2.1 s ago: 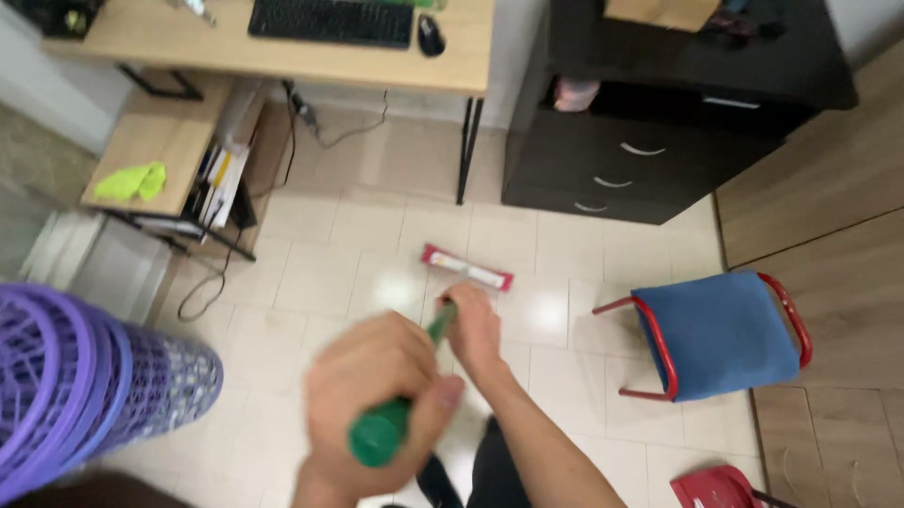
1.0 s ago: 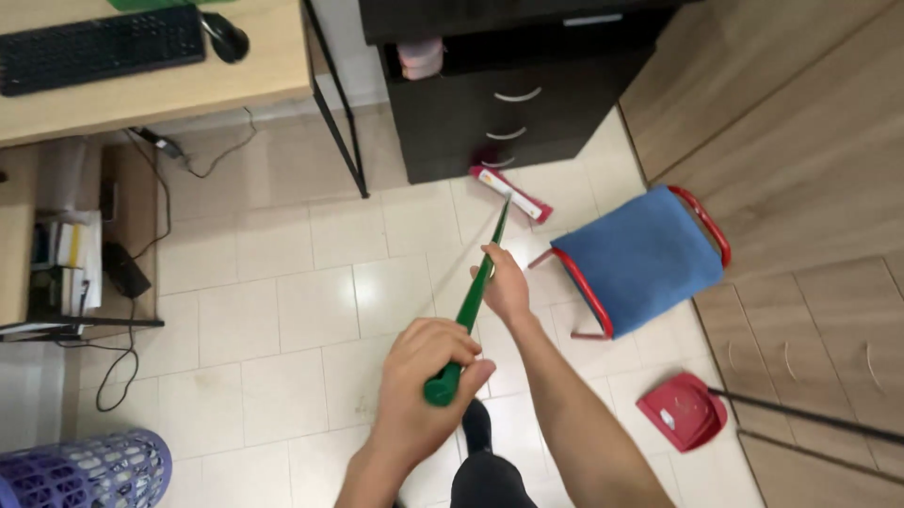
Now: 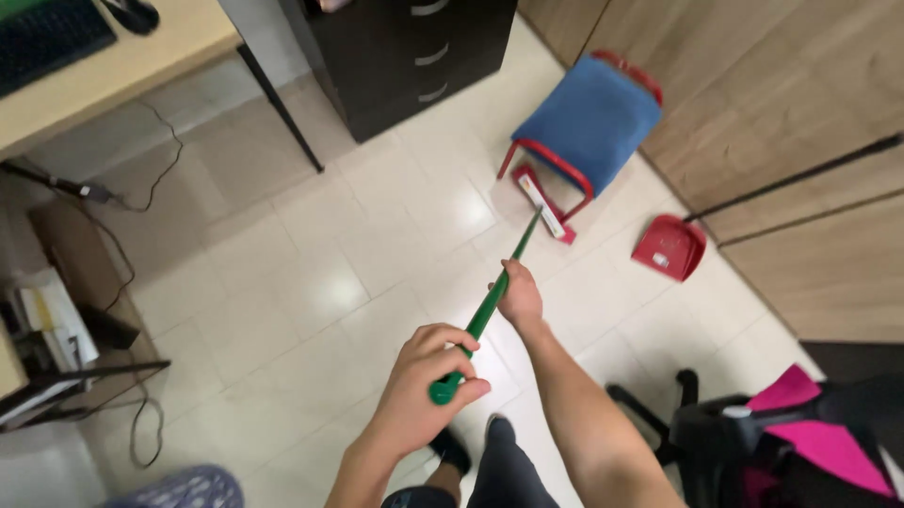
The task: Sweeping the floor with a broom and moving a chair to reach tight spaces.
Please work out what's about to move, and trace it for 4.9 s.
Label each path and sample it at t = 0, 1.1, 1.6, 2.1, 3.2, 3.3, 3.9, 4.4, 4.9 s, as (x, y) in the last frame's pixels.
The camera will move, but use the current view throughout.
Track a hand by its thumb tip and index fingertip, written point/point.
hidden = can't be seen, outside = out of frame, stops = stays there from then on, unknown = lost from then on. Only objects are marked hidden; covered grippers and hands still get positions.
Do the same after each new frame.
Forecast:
broom with green handle and pink-red head: (496, 294) (482, 443) (420, 503) outside outside outside outside outside outside
left hand: (485, 388)/(462, 384) outside outside outside outside outside outside outside outside
right hand: (491, 280)/(502, 264) (482, 408)/(487, 411) (458, 447)/(463, 454) (413, 483)/(413, 482) outside outside outside outside outside

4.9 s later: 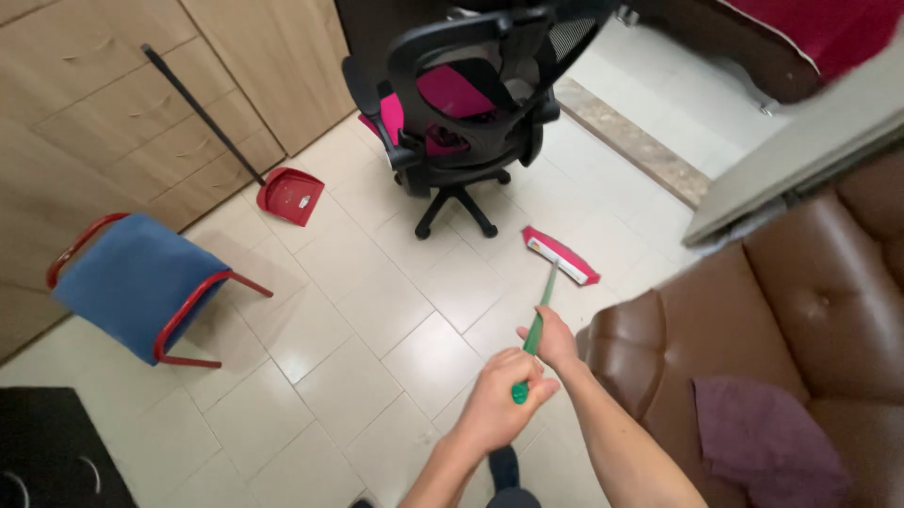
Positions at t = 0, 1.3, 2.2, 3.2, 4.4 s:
broom with green handle and pink-red head: (537, 329) outside outside (235, 476) (277, 9)
black office chair with pink seat cloth: (455, 113) (455, 113) (455, 113) (455, 113) (476, 95)
left hand: (556, 388)/(534, 387) outside outside outside (286, 30)/(276, 45)
right hand: (522, 330)/(541, 306) outside outside (315, 394)/(305, 395) (324, 46)/(347, 21)

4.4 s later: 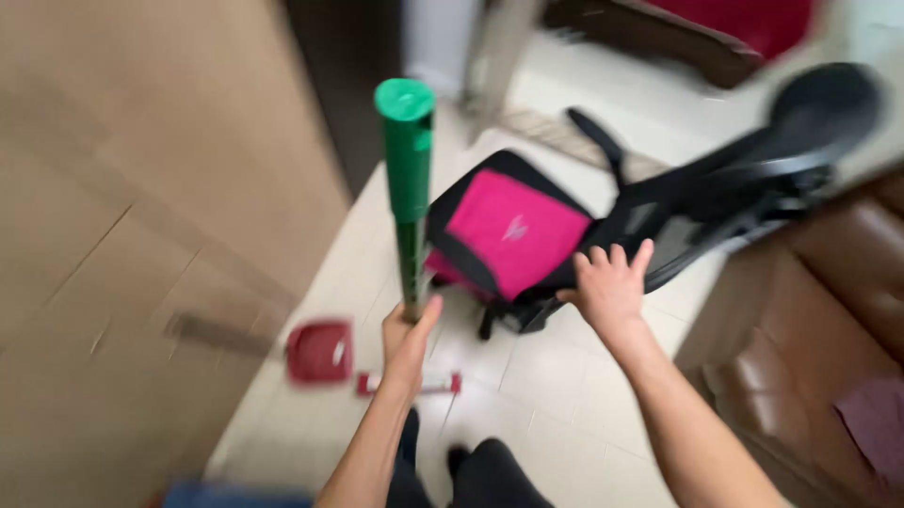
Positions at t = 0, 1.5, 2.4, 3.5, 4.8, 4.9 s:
broom with green handle and pink-red head: (411, 275) (539, 177) (614, 115) (620, 291) (703, 333) (711, 391)
black office chair with pink seat cloth: (572, 240) (718, 232) (701, 222) stops
left hand: (438, 301)/(426, 320) (579, 185)/(565, 205) (680, 94)/(665, 89) (741, 275)/(750, 304) (856, 363)/(851, 382) (879, 440)/(879, 461)
right hand: (523, 324)/(536, 282) (769, 228)/(776, 210) (575, 145)/(588, 131) (562, 294)/(554, 285) (641, 326)/(619, 307) (646, 366)/(623, 356)

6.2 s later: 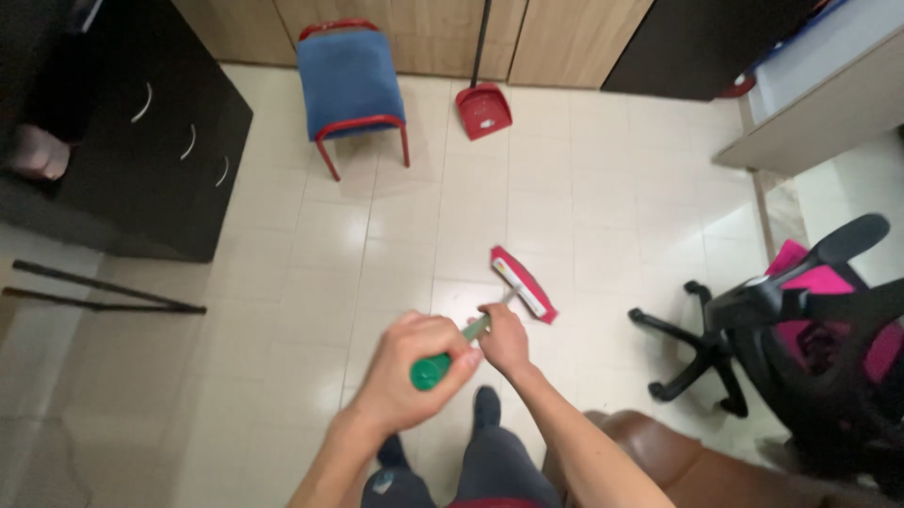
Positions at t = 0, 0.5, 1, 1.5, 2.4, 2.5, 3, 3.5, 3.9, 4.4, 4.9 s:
broom with green handle and pink-red head: (476, 327) (254, 341) (519, 140) (663, 1) outside outside outside outside (404, 22) (265, 252) (332, 291)
red dustpan with long black handle: (483, 110) (483, 110) (483, 110) (483, 110) (499, 108) (504, 111) (513, 140) (470, 213) (488, 283) (459, 299) (446, 288)
left hand: (477, 355)/(454, 366) (248, 350)/(193, 377) (489, 70)/outside outside outside outside (521, 38)/(511, 50) (561, 152)/(563, 159) (571, 195)/(574, 198) (486, 223)/(493, 223) (438, 218)/(445, 222)
right hand: (472, 322)/(481, 309) (331, 334)/(351, 329) (484, 175)/(495, 175) (629, 15)/(634, 25) outside outside outside outside (405, 39)/(406, 41) (283, 286)/(285, 262) (369, 311)/(363, 292)

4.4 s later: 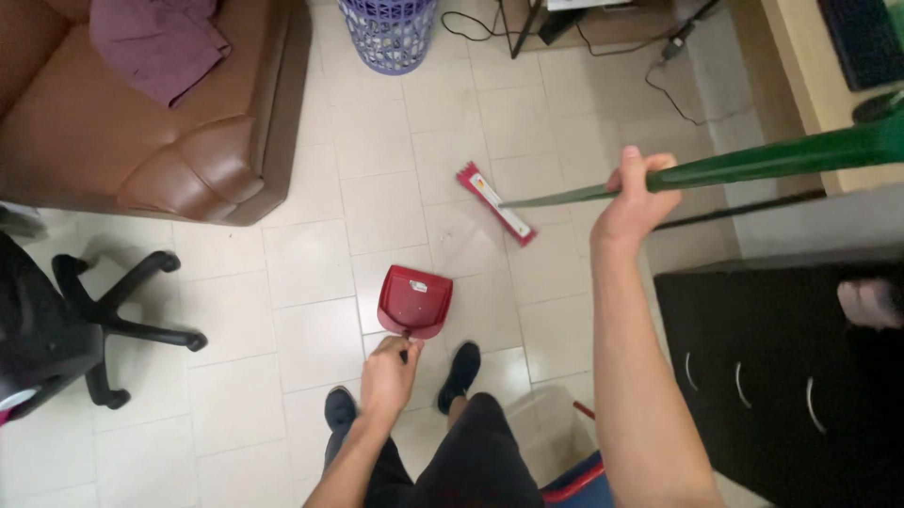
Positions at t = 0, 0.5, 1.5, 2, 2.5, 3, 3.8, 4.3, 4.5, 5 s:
broom with green handle and pink-red head: (664, 179) (573, 182) (583, 217) (595, 201) (559, 239) (561, 252) (578, 258) (526, 310) (574, 312) (534, 328)
red dustpan with long black handle: (414, 302) (430, 314) (432, 317) (430, 315) (418, 339) (416, 345) (414, 356) (418, 360) (420, 364) (424, 373)
left hand: (418, 341)/(409, 348) (471, 350)/(462, 349) (478, 359)/(469, 358) (461, 380)/(455, 378) (458, 401)/(450, 396) (444, 413)/(438, 408) (439, 434)/(431, 423) (446, 452)/(437, 440) (446, 448)/(438, 438) (450, 459)/(443, 448)
right hand: (630, 152)/(639, 179) (526, 178)/(540, 194) (541, 211)/(555, 226) (559, 192)/(570, 210) (519, 235)/(533, 248) (512, 236)/(525, 258) (534, 240)/(545, 260) (488, 310)/(497, 327) (521, 307)/(534, 325) (490, 311)/(500, 331)

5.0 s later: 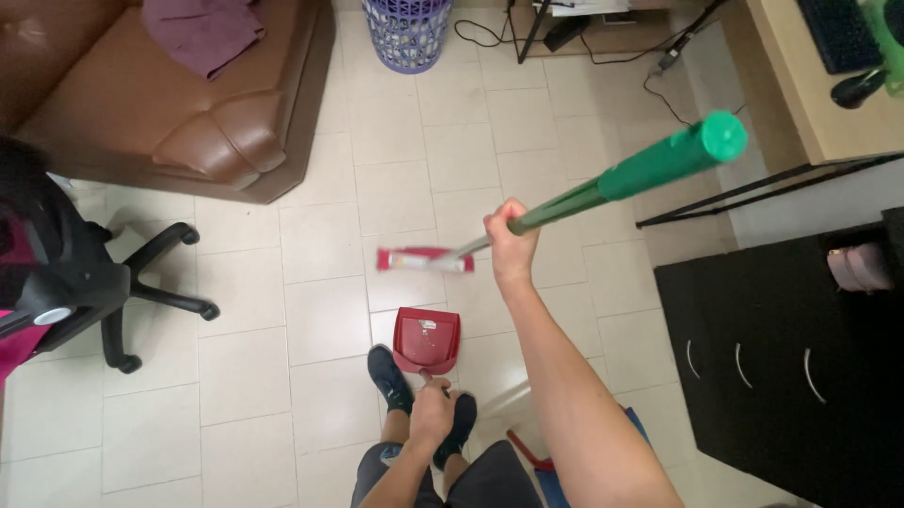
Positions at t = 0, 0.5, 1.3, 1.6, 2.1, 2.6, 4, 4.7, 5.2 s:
broom with green handle and pink-red head: (534, 220) (595, 214) (570, 292) (542, 343) (535, 392) (192, 406) outside outside outside
red dustpan with long black handle: (427, 340) (428, 352) (407, 401) (388, 413) (332, 451) outside outside outside hidden
left hand: (453, 385)/(447, 378) (463, 396)/(456, 387) (432, 446)/(427, 439) (428, 456)/(424, 448) outside/(330, 499) outside outside outside outside
right hand: (495, 207)/(503, 223) (551, 212)/(566, 229) (527, 280)/(534, 297) (498, 337)/(508, 354) (485, 376)/(496, 399) (142, 438)/(167, 445) outside outside outside

